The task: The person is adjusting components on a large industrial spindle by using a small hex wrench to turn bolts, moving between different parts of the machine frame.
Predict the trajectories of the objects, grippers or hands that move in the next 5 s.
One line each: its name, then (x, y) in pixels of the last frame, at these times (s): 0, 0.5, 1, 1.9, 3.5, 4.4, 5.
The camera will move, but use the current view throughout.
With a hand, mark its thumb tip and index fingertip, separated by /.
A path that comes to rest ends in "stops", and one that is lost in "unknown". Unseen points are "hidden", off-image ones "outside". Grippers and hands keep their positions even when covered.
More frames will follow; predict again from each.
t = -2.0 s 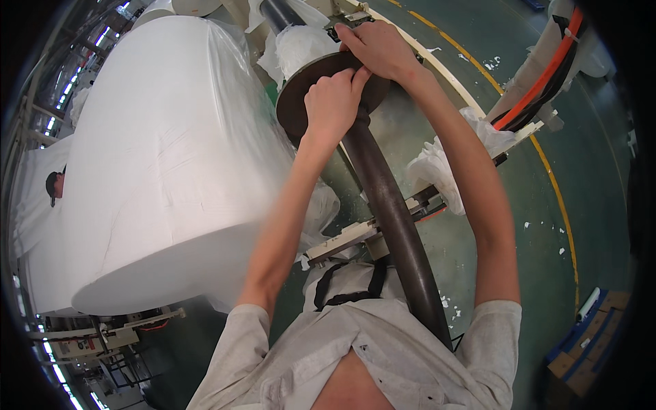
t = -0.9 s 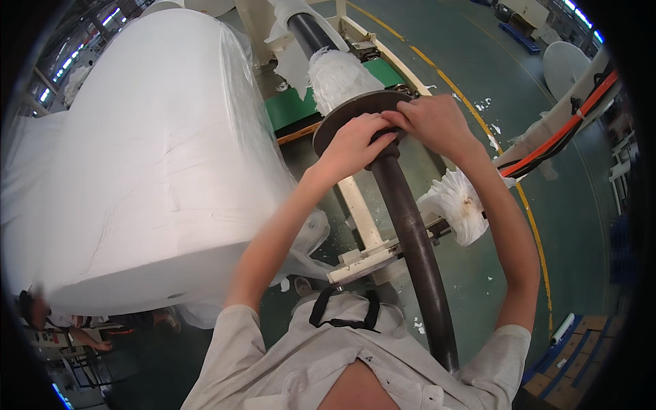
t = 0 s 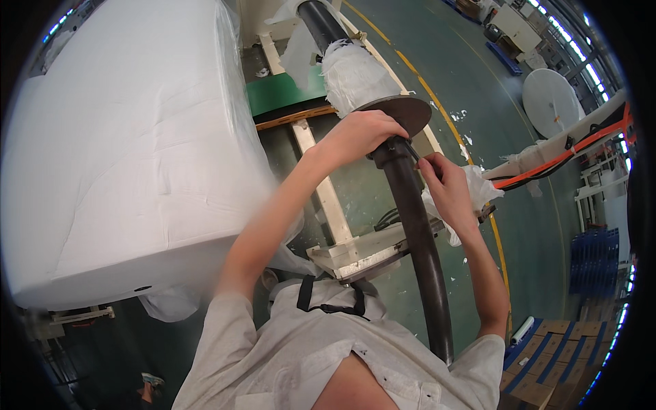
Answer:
black hex wrench: (412, 152) (408, 151) (447, 157) (415, 154) hidden hidden hidden
steel spindle with round flange: (384, 125) (382, 122) (390, 130) (379, 129) (384, 123) (397, 130) (397, 130)
left hand: (390, 134)/(403, 133) (391, 140)/(402, 136) (435, 175)/(426, 159) (420, 162)/(408, 152) (421, 146)/(402, 134) (365, 334)/(358, 335) (516, 175)/(513, 173)
right hand: (423, 161)/(422, 165) (414, 161)/(418, 165) (448, 157)/(449, 153) (424, 139)/(430, 158) (462, 296)/(478, 287) (503, 311)/(503, 306) (525, 281)/(523, 281)

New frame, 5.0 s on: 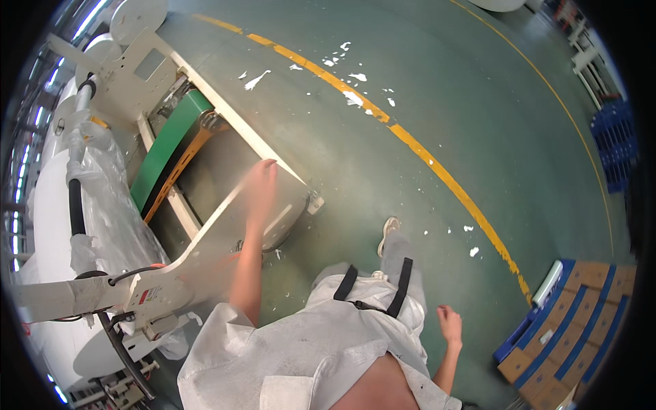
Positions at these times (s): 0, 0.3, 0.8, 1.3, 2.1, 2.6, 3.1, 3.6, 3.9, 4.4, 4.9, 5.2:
black hex wrench: hidden hidden (70, 279) (69, 284) (67, 291) (86, 306) (88, 307) stops
left hand: (273, 167)/(273, 164) (241, 159)/(239, 163) (254, 158)/(252, 165) (253, 170)/(252, 176) (96, 265)/(95, 272) (98, 312)/(104, 324) (97, 315)/(106, 325) (99, 317)/(108, 327) (101, 314)/(112, 326) (93, 326)/(97, 324) (104, 335)/(104, 321) (103, 332)/(103, 318)
right hand: (438, 307)/(441, 304) (447, 111)/(446, 108) (299, 45)/(300, 46) (202, 82)/(205, 83) (79, 296)/(78, 297) (102, 312)/(103, 311) (98, 311)/(98, 303) (95, 310)/(98, 307) (94, 307)/(97, 305) (92, 302)/(96, 306) (92, 300)/(96, 303) (93, 306)/(94, 300)

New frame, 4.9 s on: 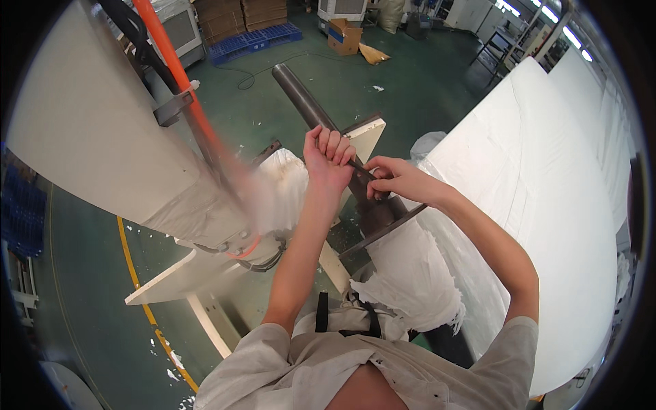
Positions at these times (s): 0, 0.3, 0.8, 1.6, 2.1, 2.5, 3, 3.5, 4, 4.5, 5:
black hex wrench: (358, 167) (348, 163) (349, 172) (335, 179) (340, 181) (338, 183) (344, 181) (351, 177) (350, 183) (334, 185) (326, 186)
left hand: (319, 123)/(319, 149) (320, 126)/(315, 154) (314, 135)/(311, 166) (301, 141)/(301, 170) (299, 144)/(300, 172) (293, 150)/(298, 176) (309, 145)/(314, 171) (347, 185)/(341, 168) (351, 193)/(334, 175) (345, 200)/(327, 181) (330, 191)/(321, 183)
right hand: (370, 181)/(365, 179) (355, 169)/(356, 183) (347, 167)/(363, 183) (333, 178)/(362, 184) (342, 201)/(364, 192) (345, 206)/(367, 194) (347, 207)/(356, 202) (347, 197)/(353, 192) (354, 204)/(355, 195) (359, 206)/(349, 198) (357, 212)/(344, 206)

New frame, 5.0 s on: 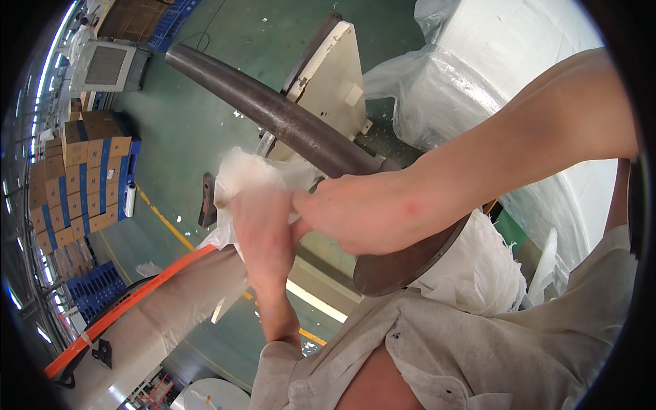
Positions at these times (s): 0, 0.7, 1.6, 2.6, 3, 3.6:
black hex wrench: (297, 205) (344, 167) hidden hidden hidden hidden
left hand: (307, 205)/(289, 204) (341, 193)/(301, 177) (347, 325)/(342, 323) (313, 360)/(318, 359) (218, 357)/(221, 355) (171, 281)/(172, 279)
right hand: (353, 227)/(335, 217) (377, 182)/(353, 169) (349, 39)/(361, 33) (233, 283)/(232, 271) (226, 302)/(230, 292) (233, 304)/(237, 303)

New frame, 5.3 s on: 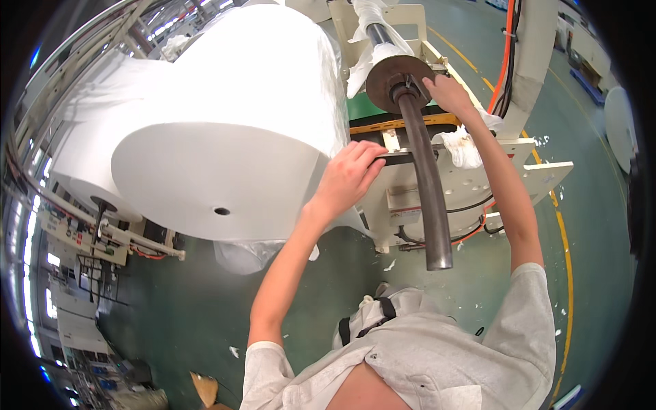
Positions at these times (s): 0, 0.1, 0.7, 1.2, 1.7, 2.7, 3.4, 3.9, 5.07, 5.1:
black hex wrench: (418, 84) (416, 83) (431, 93) (426, 92) (424, 94) (420, 90) (422, 92) (439, 92) (435, 90) (434, 87)
left hand: (380, 163)/(384, 155) (373, 141)/(378, 133) (431, 90)/(429, 92) (426, 98)/(427, 97) (422, 96)/(424, 91) (420, 92)/(418, 88) (420, 95)/(422, 92) (433, 95)/(433, 95) (431, 94)/(425, 93) (429, 94)/(423, 92)
right hand: (426, 79)/(437, 86) (417, 83)/(426, 90) (426, 95)/(435, 106) (430, 87)/(436, 106) (422, 89)/(436, 106) (421, 87)/(434, 102) (418, 86)/(432, 110) (440, 89)/(448, 97) (438, 100)/(442, 105) (436, 99)/(440, 104)

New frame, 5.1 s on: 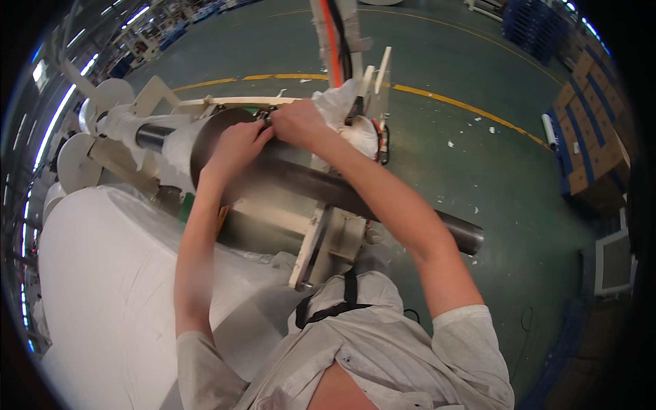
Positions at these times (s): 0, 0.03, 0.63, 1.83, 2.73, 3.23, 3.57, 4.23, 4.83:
black hex wrench: (268, 121) (264, 119) (272, 118) (273, 118) (279, 123) (278, 128) (273, 134) (275, 136) (273, 128)
left hand: (272, 129)/(262, 134) (269, 131)/(259, 136) (276, 124)/(267, 131) (278, 127)/(271, 131) (253, 107)/(249, 115) (212, 116)/(218, 121) (207, 144)/(212, 146) (242, 115)/(230, 121) (242, 117)/(238, 102)
right hand: (279, 127)/(286, 127) (276, 128)/(283, 129) (283, 125)/(284, 125) (284, 123)/(289, 124) (285, 121)/(300, 124) (284, 124)/(300, 129) (280, 131)/(296, 135) (282, 136)/(298, 137) (278, 128)/(297, 129)

